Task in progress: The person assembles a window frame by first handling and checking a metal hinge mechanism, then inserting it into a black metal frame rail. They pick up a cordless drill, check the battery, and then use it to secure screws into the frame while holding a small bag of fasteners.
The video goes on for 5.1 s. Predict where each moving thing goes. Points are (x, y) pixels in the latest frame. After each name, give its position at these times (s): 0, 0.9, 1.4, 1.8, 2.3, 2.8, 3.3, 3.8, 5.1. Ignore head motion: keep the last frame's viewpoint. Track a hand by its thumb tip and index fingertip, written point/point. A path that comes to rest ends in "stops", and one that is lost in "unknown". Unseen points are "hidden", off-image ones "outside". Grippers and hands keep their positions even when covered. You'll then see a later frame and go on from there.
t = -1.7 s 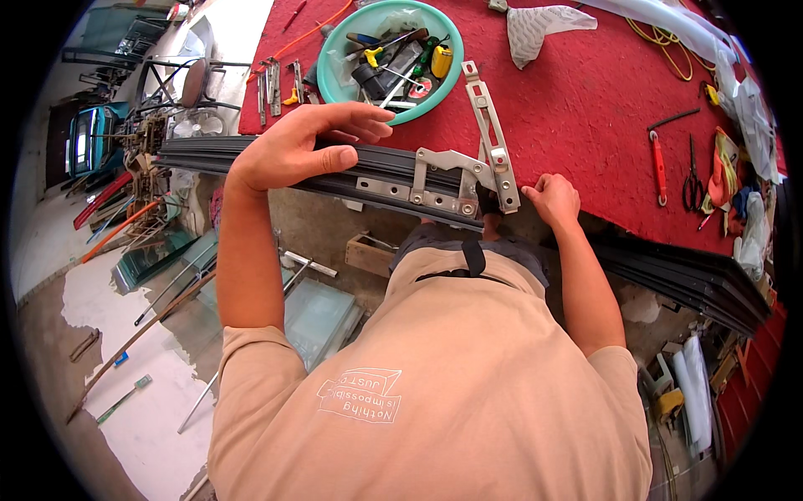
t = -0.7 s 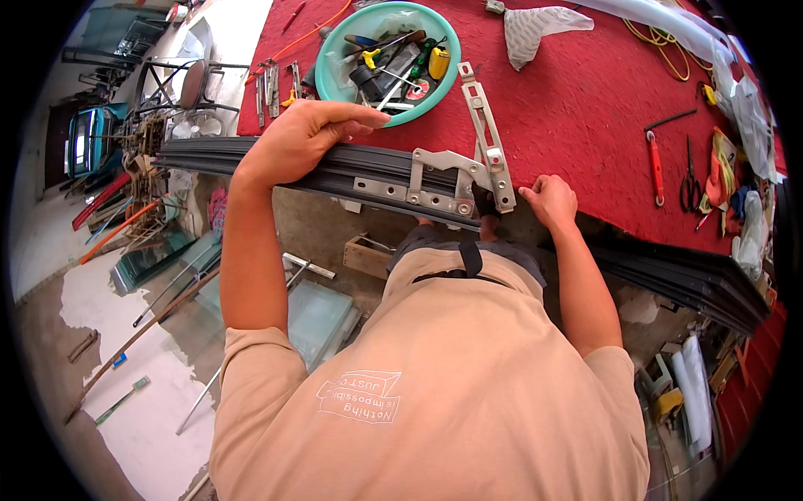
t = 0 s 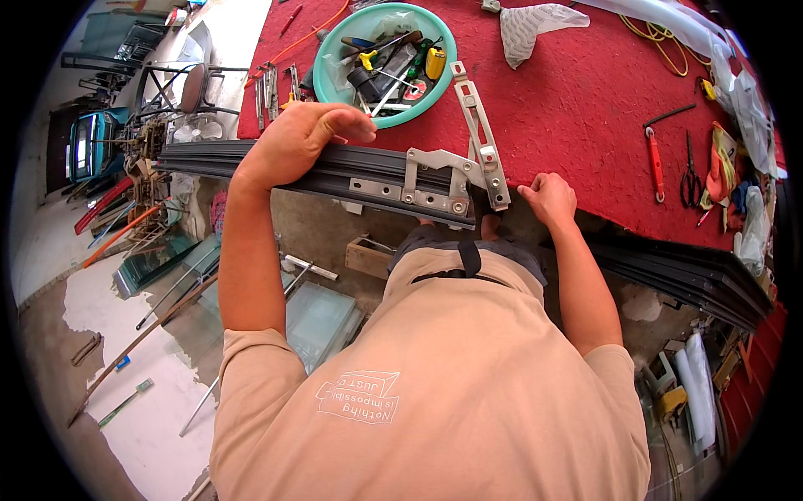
black metal window frame: (326, 170) (345, 173) (342, 173) (330, 174) (343, 179) (354, 178) (351, 178) (346, 170) (367, 220)
silver metal hinge mechanism: (467, 173) (467, 173) (467, 173) (464, 171) (472, 170) (497, 176) (495, 175) (474, 171) (404, 201)
left hand: (354, 109)/(368, 127) (355, 134)/(365, 122) (356, 132)/(361, 118) (364, 135)/(369, 120) (378, 131)/(378, 123) (378, 131)/(376, 124) (373, 131)/(371, 128) (370, 117)/(382, 125) (347, 193)/(300, 129)
right hand: (521, 190)/(537, 194) (518, 191)/(531, 195) (516, 185)/(527, 188) (484, 177)/(473, 167) (493, 184)/(484, 178) (523, 188)/(507, 181) (511, 181)/(489, 161) (522, 165)/(485, 151) (513, 168)/(506, 158)

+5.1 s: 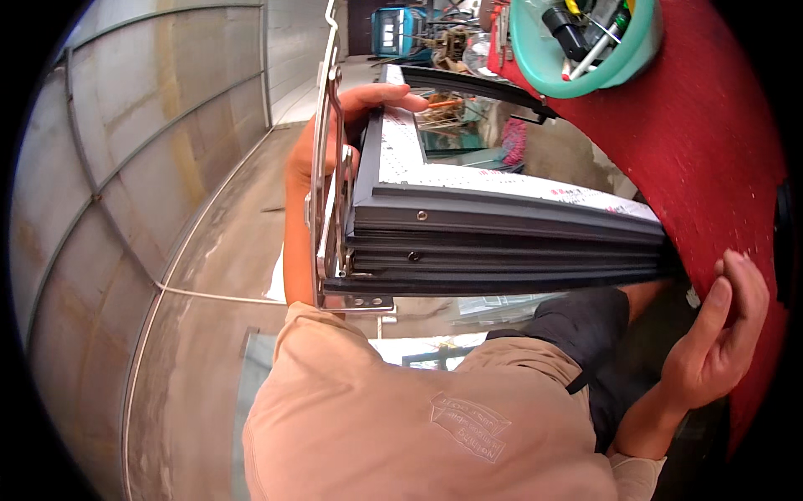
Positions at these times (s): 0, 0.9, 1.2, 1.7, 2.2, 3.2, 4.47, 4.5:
black metal window frame: (433, 207) (430, 225) (432, 220) (426, 168) (463, 136) (447, 116) stops
left hand: (358, 170)/(403, 88) (356, 182)/(411, 89) (364, 176)/(424, 87) (373, 200)/(440, 117) (421, 163)/(472, 129) (410, 113)/(418, 78) (309, 236)/(339, 210) (312, 238)/(343, 211)
right hand: (728, 283)/(730, 253) (718, 281)/(717, 251) (717, 268)/(719, 243) (717, 234)/(721, 225) (276, 341)/(321, 347) (414, 238)/(392, 178) (325, 188)/(320, 156) (325, 189)/(320, 157)

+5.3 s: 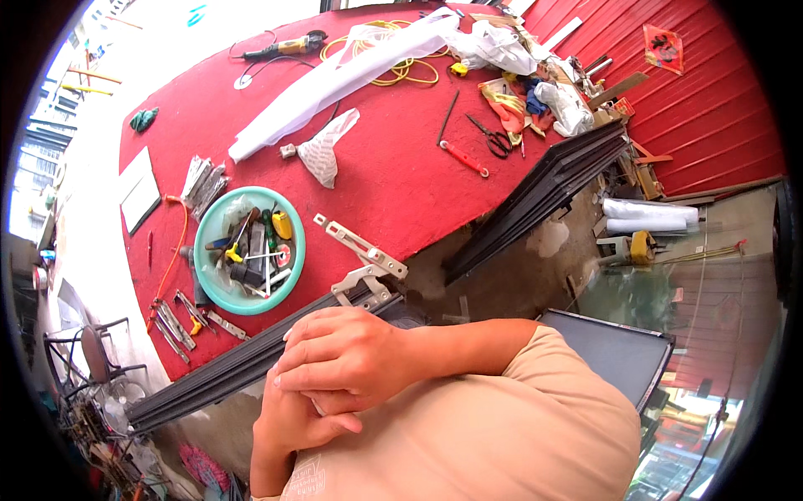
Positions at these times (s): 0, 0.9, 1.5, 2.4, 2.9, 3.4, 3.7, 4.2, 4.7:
left hand: (370, 432)/(343, 368) (366, 412)/(332, 350) (411, 389)/(383, 319) (440, 411)/(434, 337) (497, 410)/(493, 358) (594, 374)/(585, 346) (610, 371)/(608, 348) (634, 322)/(624, 313) (664, 266)/(652, 266)
right hand: (317, 391)/(289, 384) (309, 383)/(271, 373) (354, 355)/(330, 344) (410, 374)/(405, 362) (495, 372)/(500, 358) (597, 344)/(609, 328) (618, 340)/(629, 325) (634, 302)/(639, 288) (658, 255)/(661, 246)

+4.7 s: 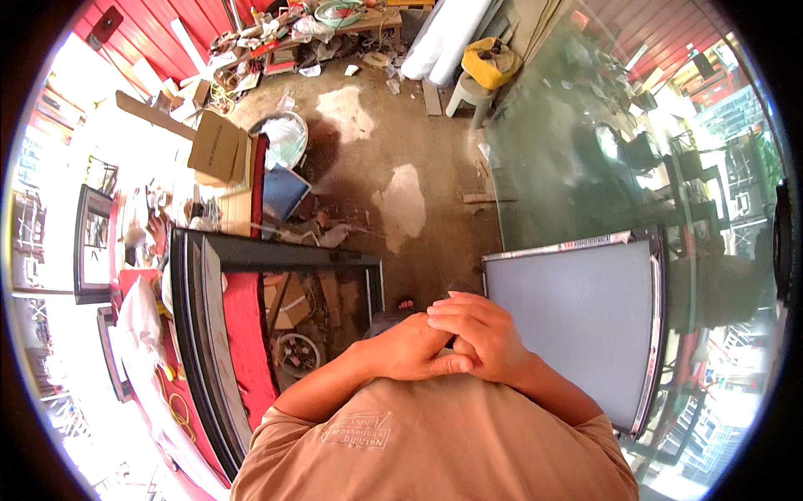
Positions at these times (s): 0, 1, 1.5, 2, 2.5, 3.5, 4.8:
black drill battery: hidden (497, 48) (497, 48) (497, 48) (499, 52) (481, 31) (384, 180)
left hand: (470, 377)/(464, 350) (439, 61)/(438, 55) (439, 35)/(440, 37) (462, 51)/(461, 53) (498, 67)/(501, 60) (481, 43)/(475, 37) (384, 198)/(385, 197)
right hand: (450, 338)/(435, 319) (452, 62)/(447, 59) (501, 63)/(502, 63) (505, 68)/(506, 65) (504, 66)/(504, 65) (509, 84)/(511, 85) (362, 144)/(352, 152)

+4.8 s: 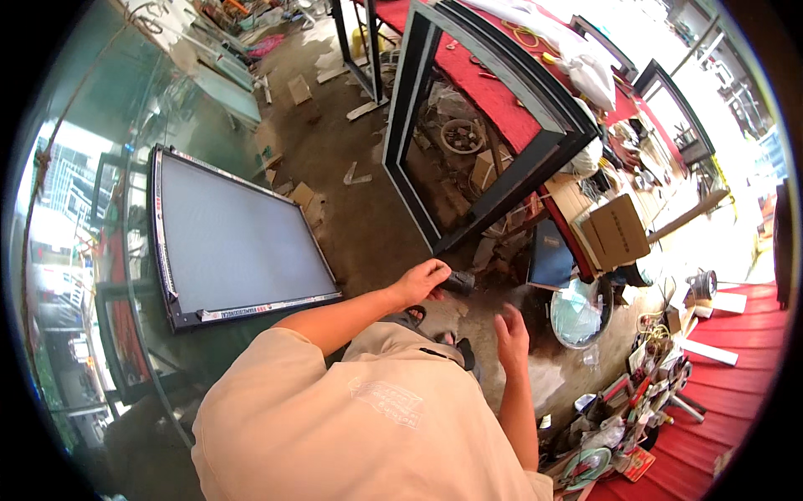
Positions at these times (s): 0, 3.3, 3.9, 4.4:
black drill battery: (458, 283) (389, 15) (420, 20) (427, 34)
left hand: (450, 271)/(451, 276) outside outside outside
right hand: (497, 323)/(503, 312) (388, 20)/(390, 28) (416, 26)/(429, 29) (420, 37)/(434, 43)

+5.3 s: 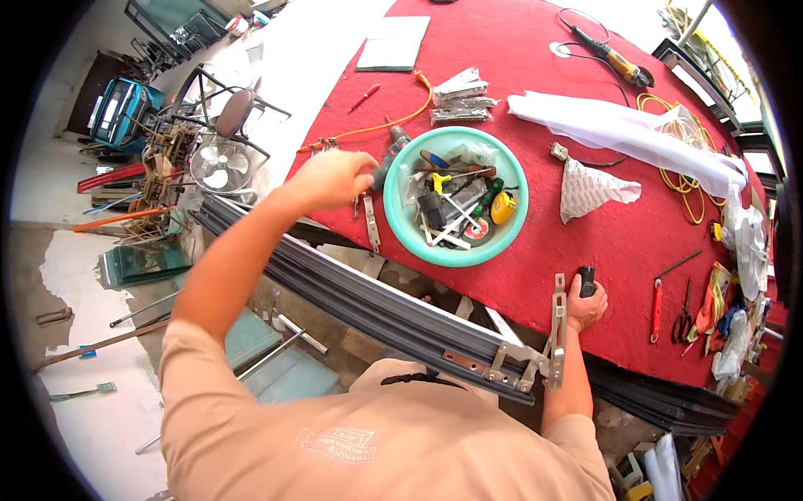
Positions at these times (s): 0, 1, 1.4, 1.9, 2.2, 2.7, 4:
black drill battery: (586, 281) (586, 285) (583, 280) (619, 266) (615, 290) (526, 366) (483, 378)
gray and red cordless drill: (389, 155) (376, 136) (386, 123) (341, 166) (345, 229) (332, 367) (300, 373)
left hand: (371, 182)/(373, 171) (363, 157)/(350, 147) (369, 130)/(367, 136) (325, 171)/(388, 139) (341, 236)/(393, 192) (332, 397)/(391, 267) (309, 382)/(351, 299)
right hand: (579, 277)/(594, 284) (579, 284)/(593, 292) (576, 275)/(591, 283) (620, 263)/(613, 264) (613, 309)/(618, 267) (477, 380)/(546, 343) (454, 423)/(479, 333)

